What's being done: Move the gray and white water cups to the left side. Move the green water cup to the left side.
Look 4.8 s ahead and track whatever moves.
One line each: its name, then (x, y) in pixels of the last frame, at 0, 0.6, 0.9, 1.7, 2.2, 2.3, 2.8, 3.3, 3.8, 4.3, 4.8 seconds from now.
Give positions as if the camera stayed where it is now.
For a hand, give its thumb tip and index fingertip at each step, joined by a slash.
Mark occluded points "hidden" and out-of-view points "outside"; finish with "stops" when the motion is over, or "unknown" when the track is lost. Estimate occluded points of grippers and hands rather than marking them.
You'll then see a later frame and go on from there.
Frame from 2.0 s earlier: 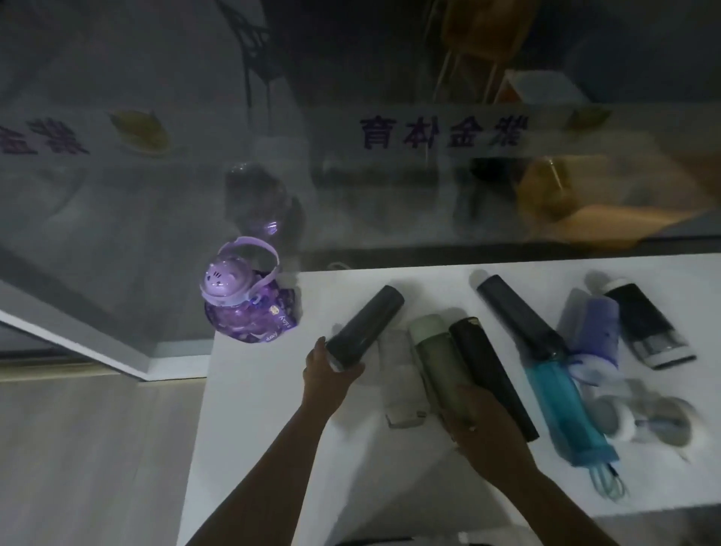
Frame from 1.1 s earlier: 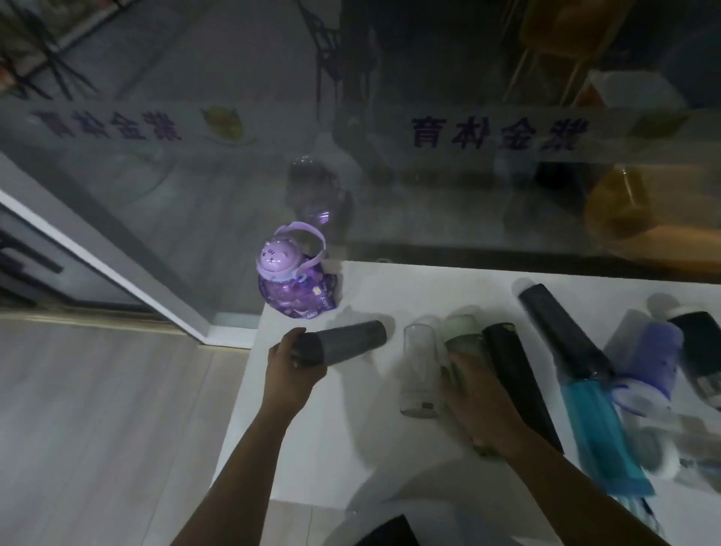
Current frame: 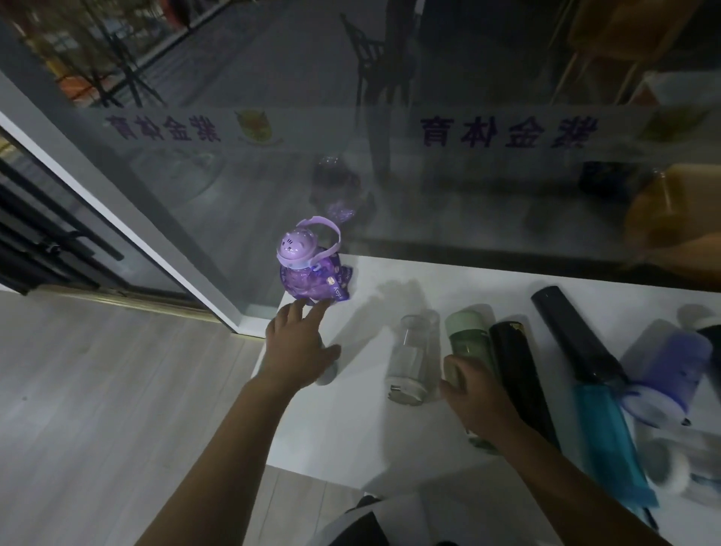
gray bottle with black lid: (323, 366) (307, 349) stops
clear cup with white lid: (411, 360) (418, 354) (419, 356) (378, 392) (375, 393) (372, 395) (364, 394) stops
green translucent bottle: (474, 360) (474, 360) (474, 360) (482, 375) (481, 376) (480, 376) (475, 366) (480, 376) (482, 372) (472, 343) (457, 314)
left hand: (338, 346)/(328, 295) (445, 383)/(397, 357) (437, 393)/(402, 370) (392, 415)/(379, 384) (385, 419)/(384, 362) (399, 406)/(396, 354) (495, 408)/(466, 347) (505, 423)/(444, 407) (524, 433)/(477, 421) (471, 395)/(433, 351) (462, 312)/(463, 275)
right hand: (440, 382)/(446, 363) (505, 425)/(512, 400) (514, 430)/(521, 406) (472, 401)/(474, 382) (487, 411)/(494, 387) (487, 412)/(495, 388) (533, 425)/(547, 405) (556, 423)/(558, 400) (589, 434)/(582, 403) (583, 414)/(577, 385) (559, 412)/(559, 386)

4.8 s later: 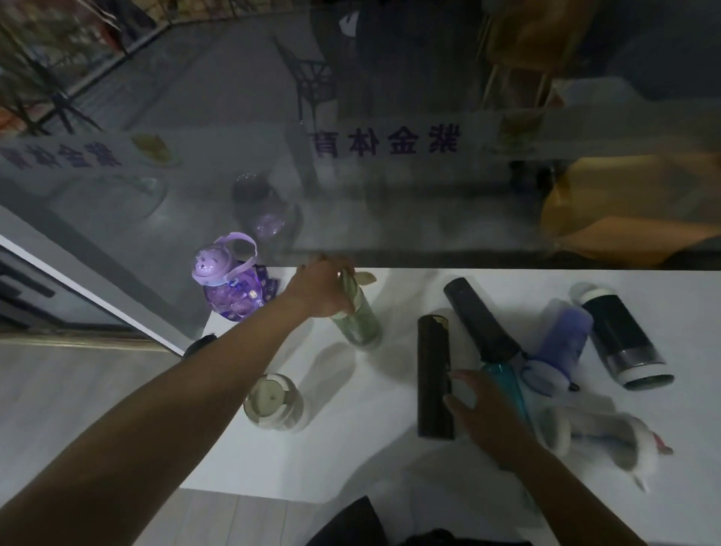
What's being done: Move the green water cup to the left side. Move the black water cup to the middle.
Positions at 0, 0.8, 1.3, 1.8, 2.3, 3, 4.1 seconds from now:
green translucent bottle: (355, 312) (316, 345) (311, 334) stops
tall black thermos: (435, 376) (435, 376) (435, 376) (432, 370) (417, 341) (374, 367) (393, 358)
left hand: (353, 309)/(354, 274) (309, 348)/(329, 303) (390, 443)/(392, 378) (351, 480)/(350, 426) (344, 489)/(351, 434) (346, 488)/(356, 439) (530, 354)/(488, 331)
right hand: (446, 392)/(449, 368) (415, 415)/(428, 391) (414, 444)/(449, 424) (402, 419)/(437, 416) (414, 366)/(435, 340) (374, 373)/(373, 335) (595, 416)/(610, 386)

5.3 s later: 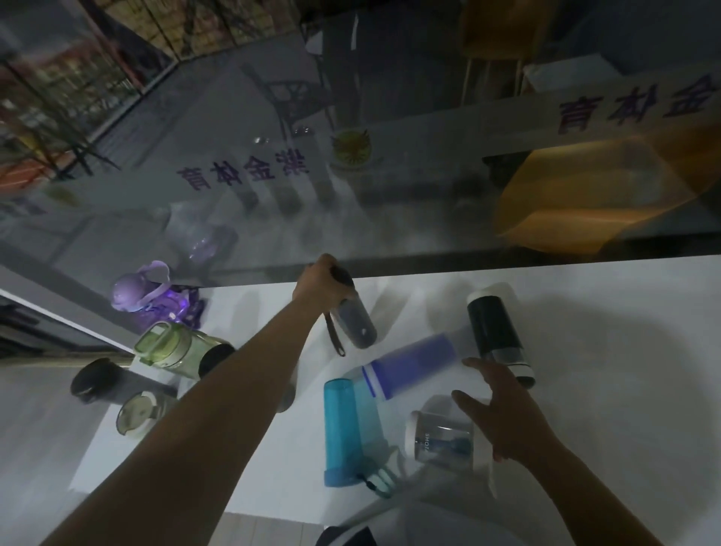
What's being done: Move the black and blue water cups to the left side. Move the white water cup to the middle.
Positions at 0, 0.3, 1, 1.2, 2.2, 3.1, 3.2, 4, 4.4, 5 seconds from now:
smoky black bottle with strap: (351, 310) (342, 311) (335, 310) stops
teal bottle with blue lid: (342, 432) (342, 432) (342, 432) (291, 428) (282, 429) (281, 436) (277, 451) (268, 435) stops
white straw cup with handle: (447, 441) (447, 441) (447, 441) (447, 441) (447, 441) (447, 441) (447, 441) (446, 440) (468, 449) (426, 455)
left hand: (355, 295)/(341, 272) (348, 306)/(341, 276) (325, 353)/(306, 317) (296, 436)/(269, 409) (267, 466)/(240, 425) (255, 468)/(256, 401) (268, 475)/(268, 404) (484, 483)/(506, 426) (495, 484)/(505, 416) (451, 491)/(412, 408)
right hand: (454, 393)/(463, 360) (458, 399)/(468, 366) (421, 413)/(426, 380) (387, 424)/(391, 389) (375, 517)/(386, 469) outside/(396, 534) outside/(407, 528) (554, 509)/(558, 472) (562, 462)/(559, 432) (496, 450)/(486, 423)

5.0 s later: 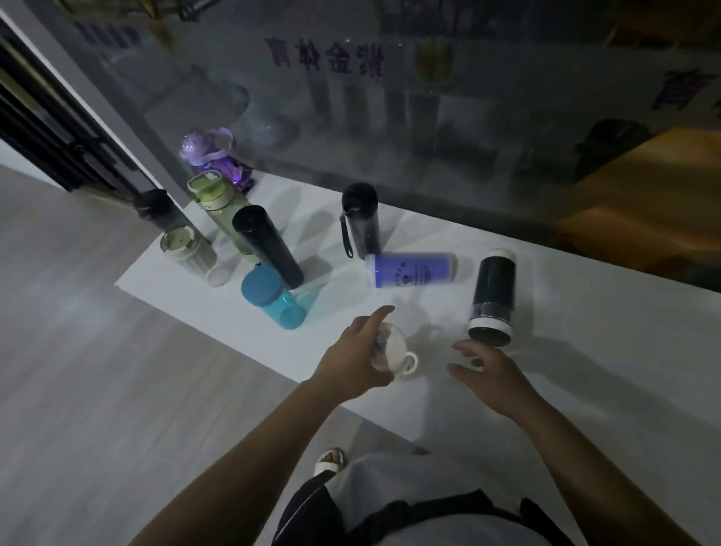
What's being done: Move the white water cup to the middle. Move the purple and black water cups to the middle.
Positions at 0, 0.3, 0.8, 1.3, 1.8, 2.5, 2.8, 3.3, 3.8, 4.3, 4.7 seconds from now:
purple tumbler: (410, 270) (410, 270) (410, 270) (408, 270) (406, 285) (412, 272) (427, 273) (419, 273) stops
black flask with silver and white bands: (493, 297) (493, 297) (493, 297) (493, 297) (497, 293) (494, 296) (494, 296) (519, 286) (522, 312) (515, 321) (515, 321)
left hand: (398, 378)/(393, 307) (403, 384)/(399, 315) (384, 295)/(376, 266) (378, 289)/(376, 248) (384, 305)/(377, 269) (406, 286)/(427, 243) (416, 289)/(443, 246) (392, 282)/(380, 253) (370, 362)/(356, 322) (345, 373)/(332, 336) (260, 367)/(264, 317)
right hand: (448, 368)/(451, 349) (445, 368)/(448, 350) (467, 356)/(472, 335) (481, 338)/(507, 319) (467, 316)/(497, 320) (468, 319)/(495, 321) (470, 322)/(501, 324) (511, 298)/(552, 272) (509, 310)/(536, 270) (488, 282)/(514, 244) (291, 307)/(307, 261)

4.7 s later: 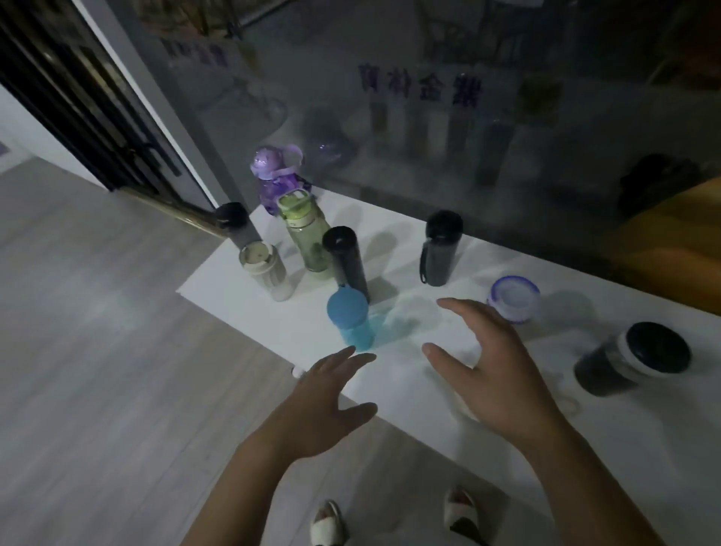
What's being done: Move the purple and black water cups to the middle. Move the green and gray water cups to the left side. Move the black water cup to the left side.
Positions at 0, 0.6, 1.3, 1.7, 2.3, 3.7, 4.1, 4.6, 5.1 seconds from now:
gray bottle with black lid: (238, 226) (238, 226) (240, 226) (244, 231) (245, 232) (283, 220) (346, 194) (343, 200) (341, 198)
green translucent bottle: (305, 231) (305, 231) (300, 228) (307, 188) (300, 179) (309, 176) stops
left hand: (373, 400)/(373, 347) (184, 355)/(174, 302) (223, 222)/(223, 186) (230, 221)/(237, 198) (223, 227)/(235, 199) (243, 265)/(257, 237) (248, 267)/(260, 240) (251, 268)/(262, 242) (252, 261)/(263, 237)
right hand: (427, 345)/(440, 297) (228, 286)/(241, 244) (277, 214)/(289, 194) (286, 178)/(291, 159) (281, 169)/(285, 151) (263, 202)/(282, 182) (328, 191)/(343, 167) (327, 195)/(342, 170) (324, 196)/(341, 165)

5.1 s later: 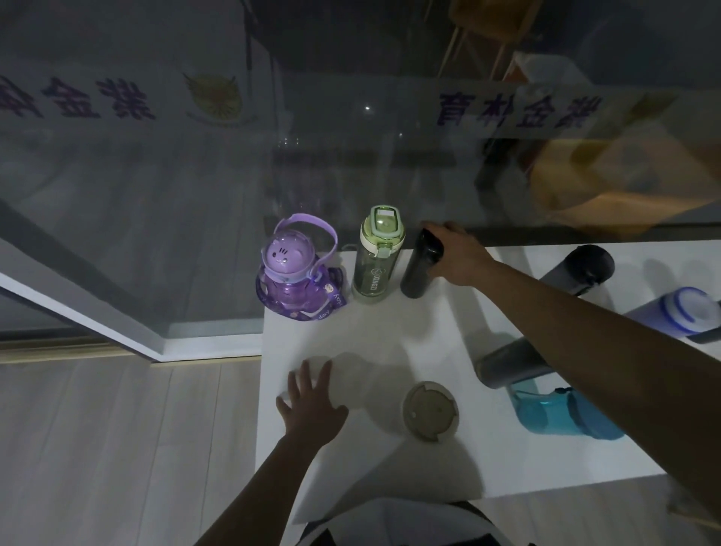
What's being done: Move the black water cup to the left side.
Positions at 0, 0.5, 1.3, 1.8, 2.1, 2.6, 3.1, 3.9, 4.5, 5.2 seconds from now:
clear cup with white lid: (430, 411) (430, 411) (430, 411) (430, 411) (430, 411) (430, 411) (436, 408) (435, 407) (443, 396) (612, 293)
tall black thermos: (516, 362) (516, 362) (516, 362) (516, 362) (516, 362) (521, 348) (534, 321) (526, 254) (537, 246) (537, 246)
smoky black bottle with strap: (577, 274) (577, 274) (549, 264) (490, 260) (486, 259) (480, 257) stops
left hand: (346, 403)/(327, 358) (379, 377)/(362, 335) (376, 384)/(356, 345) (375, 436)/(359, 397) (377, 416)/(365, 399) (466, 358)/(428, 330) (461, 426)/(436, 372) (452, 435)/(441, 371) (454, 427)/(452, 367) (625, 323)/(620, 276)
right hand: (428, 276)/(422, 225) (513, 265)/(525, 223) (537, 262)/(527, 228) (487, 257)/(469, 227) (491, 260)/(472, 218) (576, 359)/(548, 301) (583, 321)/(562, 279) (550, 252)/(545, 211) (582, 269)/(589, 230) (719, 359)/(719, 341)

